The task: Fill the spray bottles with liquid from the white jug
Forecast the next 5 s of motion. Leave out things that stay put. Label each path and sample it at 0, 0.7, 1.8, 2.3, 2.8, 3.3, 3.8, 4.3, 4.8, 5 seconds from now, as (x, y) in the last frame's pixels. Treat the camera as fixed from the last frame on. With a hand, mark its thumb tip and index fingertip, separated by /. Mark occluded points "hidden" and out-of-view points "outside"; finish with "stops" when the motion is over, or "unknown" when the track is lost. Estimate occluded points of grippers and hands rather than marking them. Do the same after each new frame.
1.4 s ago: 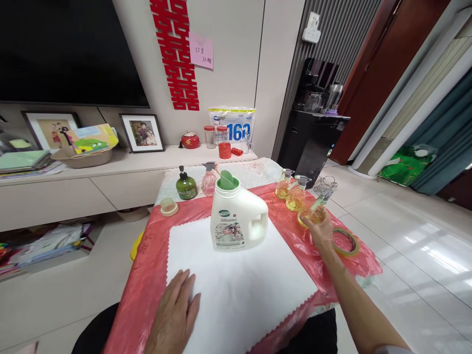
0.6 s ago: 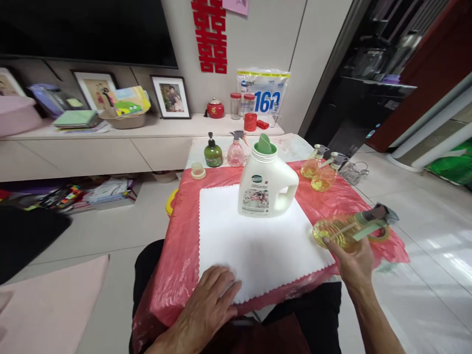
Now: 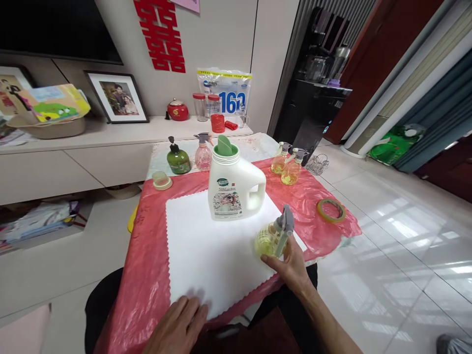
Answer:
ribbed yellow spray bottle: (270, 243) (269, 246) (225, 302) (229, 304) (233, 294) (235, 289) (234, 279) (254, 249) (243, 245) (245, 245)
gray trigger spray head with tube: (285, 222) (286, 228) (237, 267) (229, 272) (224, 266) (218, 264) (193, 264) (161, 221) (177, 230) (179, 230)
left hand: (179, 320)/(206, 306) (186, 326)/(204, 309) (225, 277)/(238, 249) (230, 299)/(234, 272) (218, 281)/(229, 257) (218, 280)/(226, 255) (218, 283)/(202, 256) (171, 226)/(170, 224) (187, 236)/(184, 230) (186, 235)/(185, 231)

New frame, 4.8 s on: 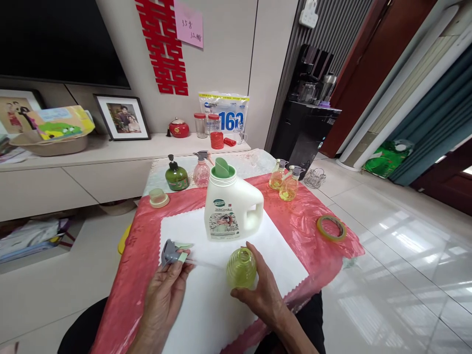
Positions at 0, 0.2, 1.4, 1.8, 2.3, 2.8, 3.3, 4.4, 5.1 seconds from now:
ribbed yellow spray bottle: (241, 269) (243, 269) (254, 163) (253, 161) (252, 160) (252, 158) (250, 155) (250, 132) (269, 233)
left hand: (181, 261)/(179, 253) (181, 260)/(179, 254) (177, 261)/(179, 251) (177, 261)/(179, 252) (178, 261)/(179, 254) (178, 261)/(178, 252) (177, 262)/(178, 253) (176, 262)/(177, 253) (170, 262)/(174, 257)
right hand: (238, 292)/(247, 245) (238, 288)/(249, 245) (271, 169)/(255, 145) (273, 164)/(253, 143) (271, 159)/(252, 141) (273, 157)/(250, 139) (273, 154)/(246, 137) (260, 140)/(232, 137) (267, 244)/(263, 207)

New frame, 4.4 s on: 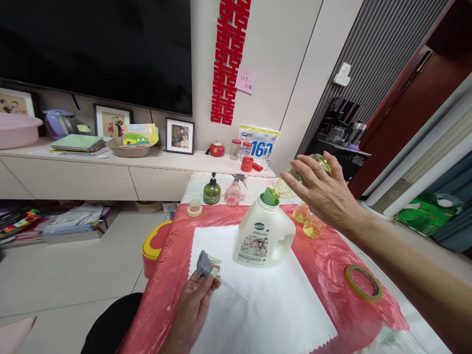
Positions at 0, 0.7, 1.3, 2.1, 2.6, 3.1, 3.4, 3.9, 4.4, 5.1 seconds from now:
ribbed yellow spray bottle: (302, 174) (309, 266) (277, 303) (265, 325) (264, 336) (263, 338) (260, 338) (258, 340) stops
gray trigger spray head with tube: (205, 265) (202, 264) (207, 266) (226, 285) (228, 286) (232, 284) (233, 282) (232, 281) (232, 282) (229, 284)
left hand: (212, 274)/(209, 265) (208, 272)/(208, 268) (216, 274)/(215, 269) (236, 308)/(235, 285) (240, 309)/(236, 289) (243, 309)/(236, 288) (240, 306)/(239, 284) (238, 305)/(238, 286) (236, 306)/(238, 287) (241, 312)/(236, 286)
right hand: (309, 181)/(287, 175) (306, 278)/(304, 239) (287, 317)/(277, 279) (265, 346)/(269, 298) outside/(269, 306) outside/(267, 309) outside/(264, 306) outside/(262, 307) outside/(262, 307) outside/(259, 307)

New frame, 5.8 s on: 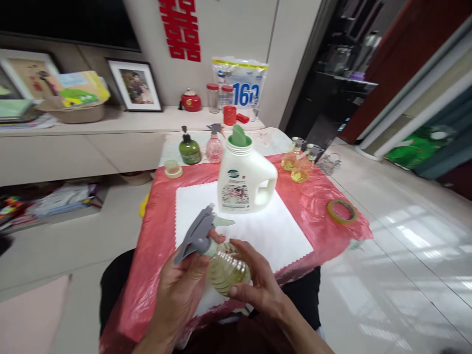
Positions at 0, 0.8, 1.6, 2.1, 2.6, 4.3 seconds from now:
ribbed yellow spray bottle: (228, 270) (223, 250) stops
gray trigger spray head with tube: (198, 236) (205, 231) (206, 233) (206, 234) (206, 236) (198, 226)
roll of yellowish tape: (341, 211) (344, 212) (318, 211) (355, 218) (320, 207) (344, 214)
left hand: (208, 253)/(210, 244) (215, 240)/(211, 227) unknown
right hand: (230, 294)/(231, 242) (335, 220)/(341, 218) (314, 223)/(319, 221) (345, 225)/(353, 224) (314, 217)/(319, 213) (275, 242)/(276, 229)

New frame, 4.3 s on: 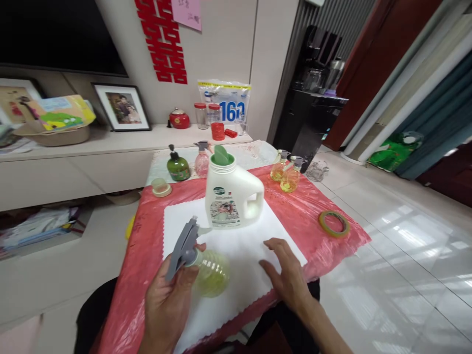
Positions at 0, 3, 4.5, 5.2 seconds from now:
ribbed yellow spray bottle: (211, 273) (188, 179) stops
gray trigger spray head with tube: (184, 249) (178, 155) stops
ribbed yellow spray bottle: (290, 179) (290, 179) (299, 195) (226, 286)
gray trigger spray head with tube: (298, 161) (298, 161) (329, 170) (215, 276)
left hand: (198, 257)/(195, 247) (194, 232)/(197, 220) (194, 240)/(196, 234) (212, 284)/(220, 254)
right hand: (268, 258)/(268, 243) (244, 252)/(245, 251) (294, 199)/(303, 186) (226, 304)/(218, 255)

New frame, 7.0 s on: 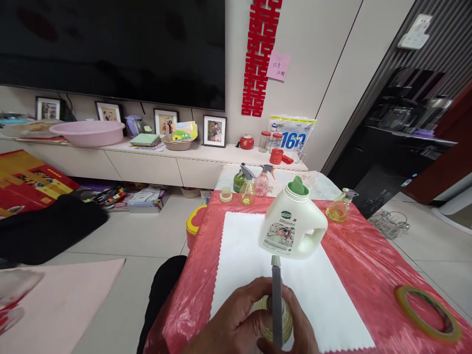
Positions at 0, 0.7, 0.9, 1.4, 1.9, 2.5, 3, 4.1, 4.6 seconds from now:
ribbed yellow spray bottle: (271, 321) (280, 315) (293, 313) (357, 258) (335, 197) (329, 189) (327, 188) (326, 186) (327, 183)
gray trigger spray head with tube: (277, 297) (249, 263) (208, 233) (233, 247) stops
left hand: (277, 313)/(281, 294) (262, 284)/(258, 262) (215, 249)/(218, 231) (241, 255)/(240, 247) stops
right hand: (265, 327)/(271, 284) (275, 337)/(280, 281) (287, 325)/(296, 280) (346, 262)/(360, 232) (334, 205)/(335, 180) (343, 196)/(328, 172) (345, 194)/(326, 170) (346, 189)/(323, 171) (349, 186)/(324, 167)

